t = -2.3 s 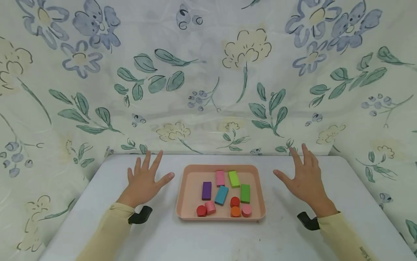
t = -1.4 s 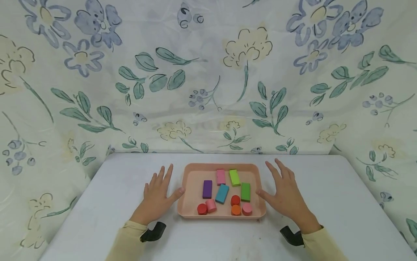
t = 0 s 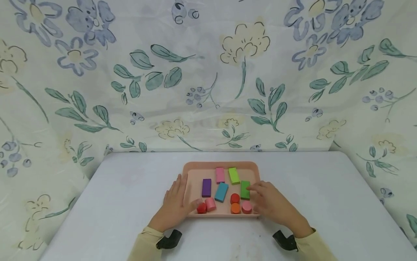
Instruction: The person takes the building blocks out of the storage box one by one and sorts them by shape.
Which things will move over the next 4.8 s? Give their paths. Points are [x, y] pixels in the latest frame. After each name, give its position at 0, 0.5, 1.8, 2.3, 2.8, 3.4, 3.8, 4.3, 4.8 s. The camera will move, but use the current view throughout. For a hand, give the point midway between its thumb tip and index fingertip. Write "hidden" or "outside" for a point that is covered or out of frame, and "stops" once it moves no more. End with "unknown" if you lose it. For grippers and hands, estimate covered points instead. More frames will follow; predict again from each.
pink cylinder block: [246, 207] [246, 207] [247, 204] [246, 198] [249, 190] [253, 182] [257, 177] [262, 174] [265, 174]
right hand: [238, 197] [235, 203] [233, 202] [234, 198] [235, 191] [240, 181] [244, 176] [249, 173] [252, 172]

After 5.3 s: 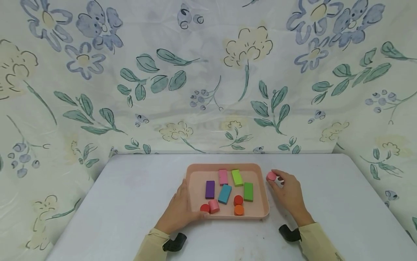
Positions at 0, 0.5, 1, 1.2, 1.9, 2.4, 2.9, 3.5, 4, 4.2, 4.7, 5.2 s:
right hand: [259, 174] [260, 177] [261, 178] [261, 178] [261, 176] [255, 175] [245, 180] [235, 187] [230, 193] [229, 195] [227, 198] [228, 201]

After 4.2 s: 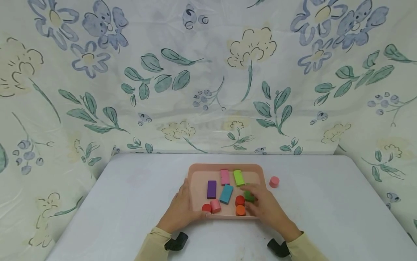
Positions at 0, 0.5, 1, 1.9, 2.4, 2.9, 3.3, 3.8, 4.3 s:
red cylinder block: [240, 200] [240, 200] [242, 201] [244, 199] [245, 196] [248, 193] [251, 189] [259, 184] [267, 179]
right hand: [231, 195] [229, 198] [230, 201] [231, 200] [232, 196] [234, 192] [238, 189] [247, 183] [254, 179]

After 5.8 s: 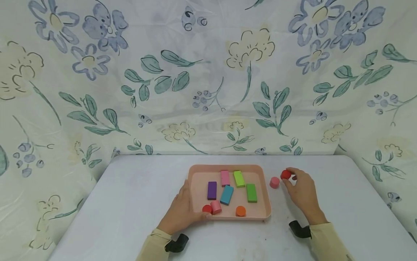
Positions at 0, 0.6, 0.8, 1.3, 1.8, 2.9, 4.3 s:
right hand: [273, 174] [274, 178] [274, 179] [274, 181] [274, 178] [253, 179] [232, 201]

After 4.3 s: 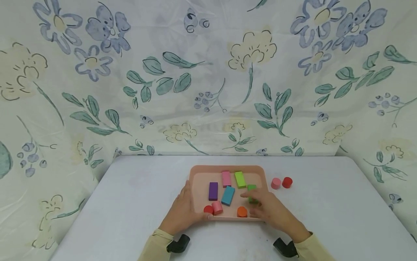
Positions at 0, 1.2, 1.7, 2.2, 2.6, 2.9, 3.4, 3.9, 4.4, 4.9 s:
orange cylinder block: [242, 212] [242, 213] [244, 211] [246, 208] [249, 202] [252, 197] [259, 191] [266, 185] [275, 180] [283, 177]
right hand: [233, 202] [229, 211] [231, 209] [233, 207] [236, 201] [239, 197] [246, 191] [253, 185] [262, 180] [270, 177]

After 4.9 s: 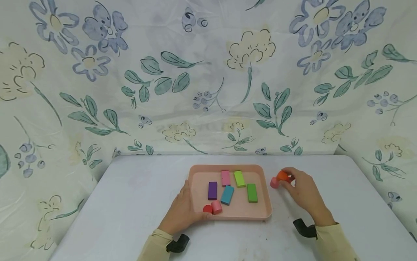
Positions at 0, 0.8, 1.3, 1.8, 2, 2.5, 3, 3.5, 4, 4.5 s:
orange cylinder block: [282, 176] [292, 174] [296, 174] [297, 177] stops
right hand: [269, 177] [278, 174] [283, 175] [284, 178] [285, 179] [285, 179] [285, 177] [277, 173] [264, 176] [254, 181]

